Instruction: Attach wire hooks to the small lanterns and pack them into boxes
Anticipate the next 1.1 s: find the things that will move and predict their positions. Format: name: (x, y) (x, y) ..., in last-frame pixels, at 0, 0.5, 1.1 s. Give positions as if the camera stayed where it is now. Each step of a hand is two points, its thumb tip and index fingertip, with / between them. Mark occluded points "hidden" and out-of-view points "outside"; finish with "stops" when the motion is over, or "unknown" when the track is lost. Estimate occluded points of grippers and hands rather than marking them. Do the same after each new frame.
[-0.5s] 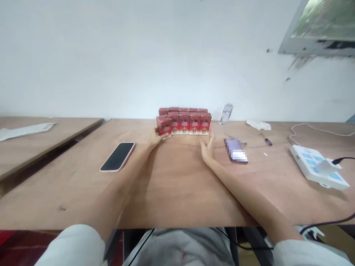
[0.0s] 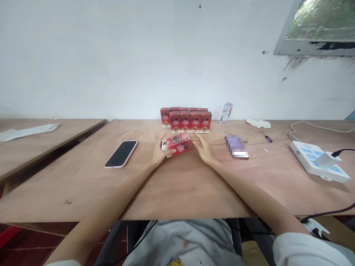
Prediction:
left hand: (175, 150)/(166, 133) (174, 147)/(169, 138) (171, 144)/(171, 141)
right hand: (194, 141)/(192, 132) (190, 151)/(190, 140) (198, 147)/(195, 138)

